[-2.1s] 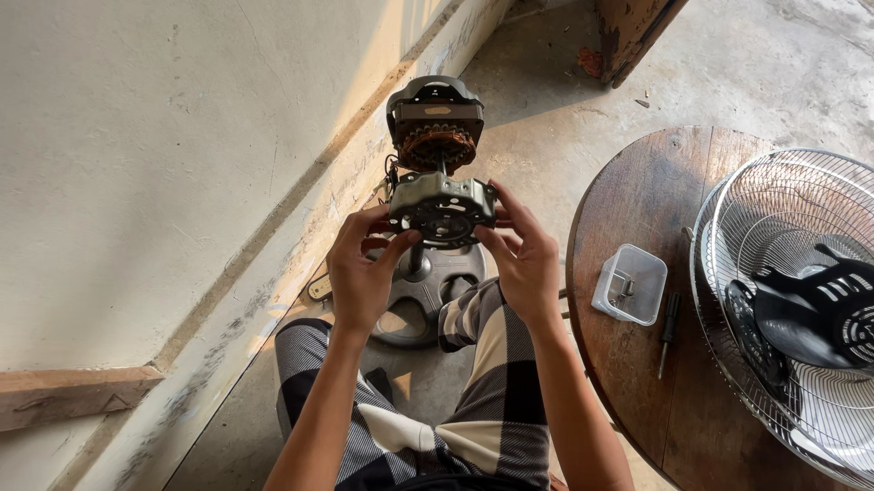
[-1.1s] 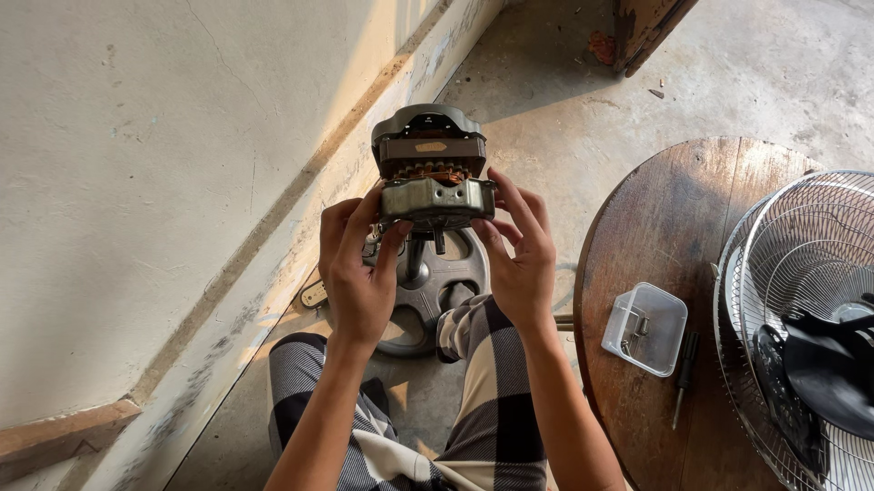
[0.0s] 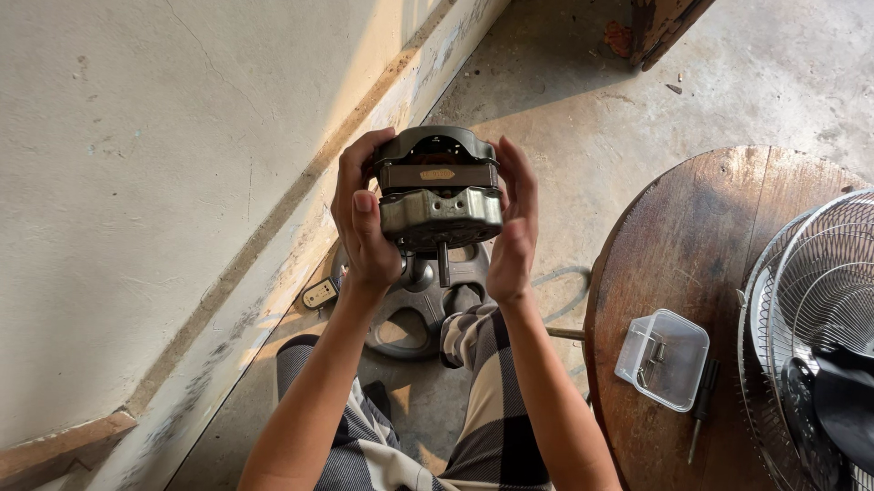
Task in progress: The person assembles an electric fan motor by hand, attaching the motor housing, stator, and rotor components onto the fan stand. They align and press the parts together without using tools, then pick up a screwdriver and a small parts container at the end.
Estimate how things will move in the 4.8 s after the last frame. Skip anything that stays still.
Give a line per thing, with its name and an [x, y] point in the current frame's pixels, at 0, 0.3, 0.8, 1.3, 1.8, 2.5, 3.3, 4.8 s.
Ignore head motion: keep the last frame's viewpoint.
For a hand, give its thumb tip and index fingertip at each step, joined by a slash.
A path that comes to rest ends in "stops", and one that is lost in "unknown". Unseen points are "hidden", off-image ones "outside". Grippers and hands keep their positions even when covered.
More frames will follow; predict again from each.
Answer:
left hand: [352, 194]/[388, 135] [344, 197]/[386, 142] [362, 185]/[391, 146] [388, 183]/[405, 147] [385, 190]/[402, 147] [381, 192]/[397, 155] [353, 203]/[392, 158] [368, 182]/[391, 158]
right hand: [505, 222]/[506, 142] [538, 187]/[479, 138] [525, 183]/[481, 144] [526, 189]/[489, 151] [518, 195]/[486, 153] [522, 189]/[486, 155] [529, 183]/[481, 151] [525, 189]/[483, 150]

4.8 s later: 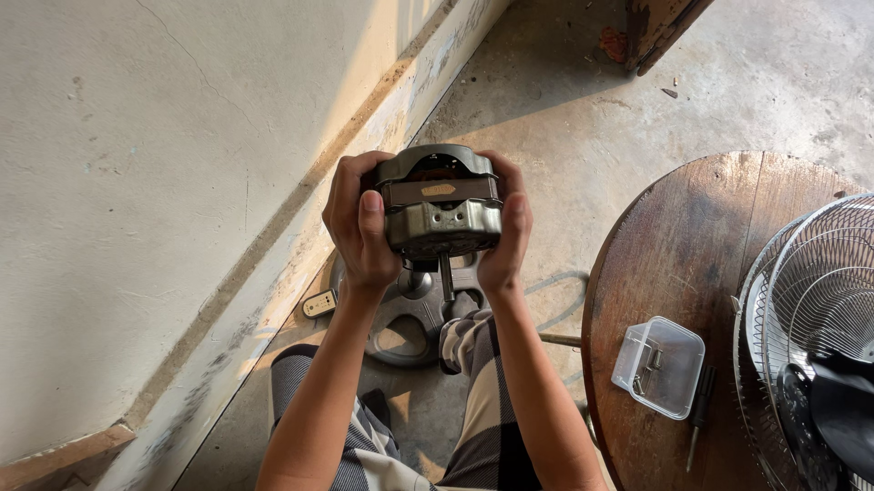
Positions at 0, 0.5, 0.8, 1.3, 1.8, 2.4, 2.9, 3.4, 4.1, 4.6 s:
silver metal motor end cover: [442, 229] [444, 235] [447, 231] [447, 234] [446, 228] [440, 235] [441, 248] [447, 244] [444, 227] [441, 227]
left hand: [365, 193]/[388, 167] [370, 196]/[388, 176] [378, 192]/[394, 170] [381, 192]/[401, 167] [381, 179]/[400, 161] [340, 214]/[395, 147] [408, 276]/[357, 204] [412, 267]/[380, 233] [433, 270]/[378, 167] [431, 268]/[380, 166]
right hand: [522, 198]/[480, 158] [534, 186]/[481, 167] [528, 178]/[482, 164] [524, 185]/[482, 168] [521, 180]/[482, 164] [536, 200]/[487, 154] [517, 249]/[513, 190] [486, 264]/[502, 231] [455, 256]/[508, 185] [453, 256]/[503, 170]

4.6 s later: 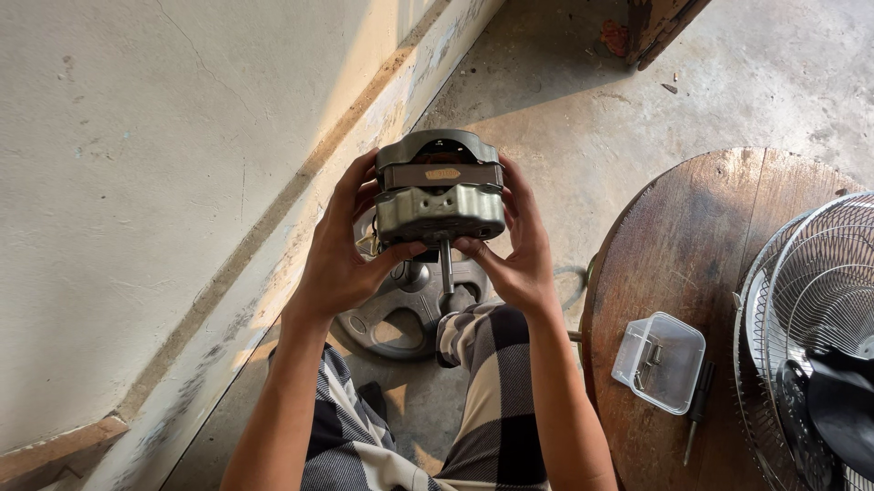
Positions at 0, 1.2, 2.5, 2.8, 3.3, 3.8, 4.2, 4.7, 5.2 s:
left hand: [429, 258]/[378, 153] [429, 255]/[376, 150] [430, 257]/[377, 156] [432, 254]/[373, 157] [435, 252]/[375, 157] [430, 267]/[371, 156] [417, 267]/[364, 190] [411, 256]/[374, 228] [410, 244]/[371, 213]
right hand: [452, 246]/[503, 159] [461, 244]/[505, 165] [460, 248]/[499, 162] [457, 246]/[500, 161] [455, 250]/[499, 162] [455, 255]/[498, 162] [457, 263]/[505, 166] [484, 248]/[496, 227] [477, 249]/[493, 222]

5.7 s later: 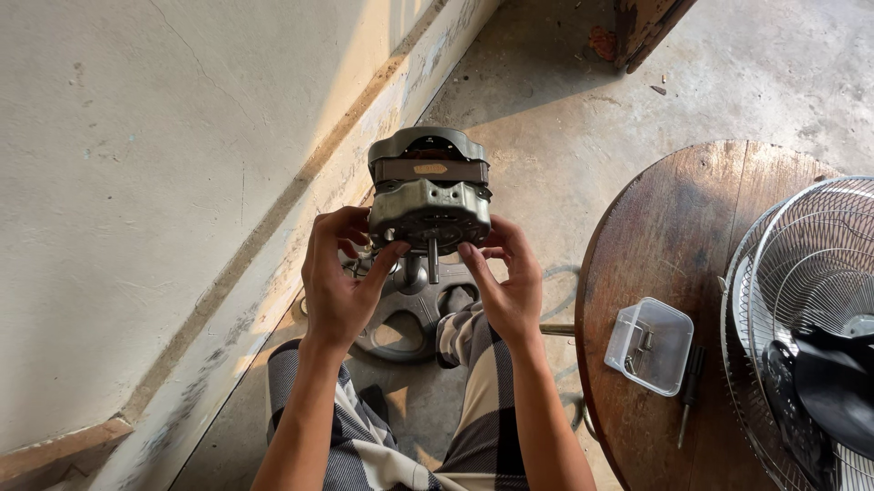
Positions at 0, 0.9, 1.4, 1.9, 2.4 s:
left hand: [408, 247]/[369, 214] [414, 293]/[385, 267] [494, 355]/[479, 336] [617, 415]/[608, 391] [643, 415]/[644, 390]
right hand: [462, 248]/[476, 217] [472, 274]/[492, 240] [532, 330]/[547, 302] [642, 418]/[658, 395] [690, 415]/[698, 398]

